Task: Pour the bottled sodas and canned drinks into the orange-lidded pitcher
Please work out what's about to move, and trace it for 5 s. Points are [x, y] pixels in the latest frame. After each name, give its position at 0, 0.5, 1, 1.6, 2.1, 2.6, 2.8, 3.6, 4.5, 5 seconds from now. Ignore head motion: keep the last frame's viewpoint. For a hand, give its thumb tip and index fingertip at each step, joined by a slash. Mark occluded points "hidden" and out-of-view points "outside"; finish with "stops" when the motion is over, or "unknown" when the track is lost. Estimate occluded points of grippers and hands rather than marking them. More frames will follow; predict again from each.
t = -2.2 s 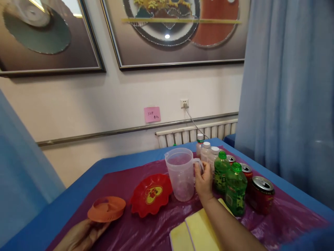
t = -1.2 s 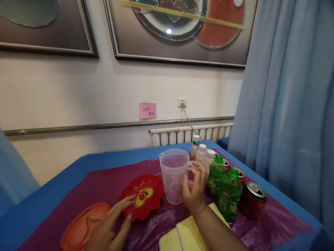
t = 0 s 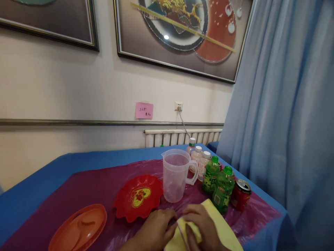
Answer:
green plastic bottle: [223, 190] [223, 190] [224, 187] [216, 169] [207, 156] [205, 153] [199, 148] [177, 160] [181, 157] [182, 155]
right hand: [191, 227]/[186, 221] [226, 209]/[233, 199] [217, 197]/[223, 191] [219, 183]/[221, 168] [222, 162]/[215, 149] [222, 150]/[210, 143] [214, 141]/[202, 137] [183, 157]/[174, 156] [188, 154]/[179, 152] [192, 152]/[180, 149]

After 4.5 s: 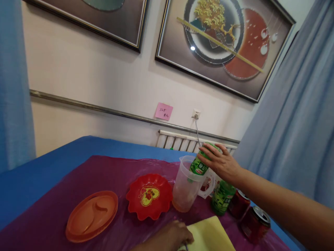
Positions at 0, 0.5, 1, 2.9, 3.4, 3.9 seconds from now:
green plastic bottle: [202, 162] [203, 161] [203, 159] [170, 190] [173, 190] [173, 192]
right hand: [208, 161]/[198, 157] [212, 160]/[201, 154] [213, 157]/[203, 152] [164, 213]/[168, 186] [168, 216]/[169, 191] [170, 221]/[166, 194]

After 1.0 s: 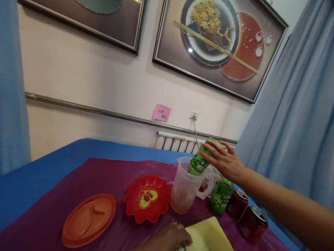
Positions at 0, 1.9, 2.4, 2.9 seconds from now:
green plastic bottle: [201, 160] [167, 192] stops
right hand: [211, 157]/[201, 153] [162, 215]/[166, 188] [166, 218]/[167, 192] [168, 223]/[164, 196]

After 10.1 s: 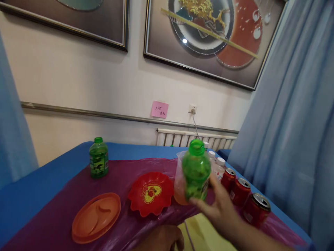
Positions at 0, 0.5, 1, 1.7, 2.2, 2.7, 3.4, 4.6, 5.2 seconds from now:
green plastic bottle: [196, 172] [164, 193] [164, 203] [75, 173] [79, 170] [89, 168] stops
clear bottle with white label: [218, 171] [218, 171] [218, 171] [218, 171] [218, 171] [218, 171] [217, 171] [179, 225] [174, 220]
white bottle cap: [221, 161] [221, 161] [221, 161] [221, 161] [221, 161] [221, 161] [220, 158] [176, 193] [179, 193]
right hand: [192, 196]/[196, 172] [157, 222]/[161, 200] [162, 244]/[156, 207] [156, 234]/[152, 221] [158, 228]/[152, 220] [206, 250]/[202, 235] [212, 165]/[223, 157] [173, 231]/[176, 194] [166, 246]/[166, 206]

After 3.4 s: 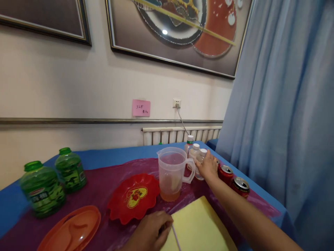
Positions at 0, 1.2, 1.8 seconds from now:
clear bottle with white label: [201, 165] [153, 232] [151, 227]
white bottle cap: [203, 152] [148, 200] [151, 200]
left hand: [168, 227]/[172, 231] [145, 205]/[152, 187] [155, 206]/[151, 197]
right hand: [197, 160]/[207, 150] [146, 241]/[153, 199] outside/[145, 213]

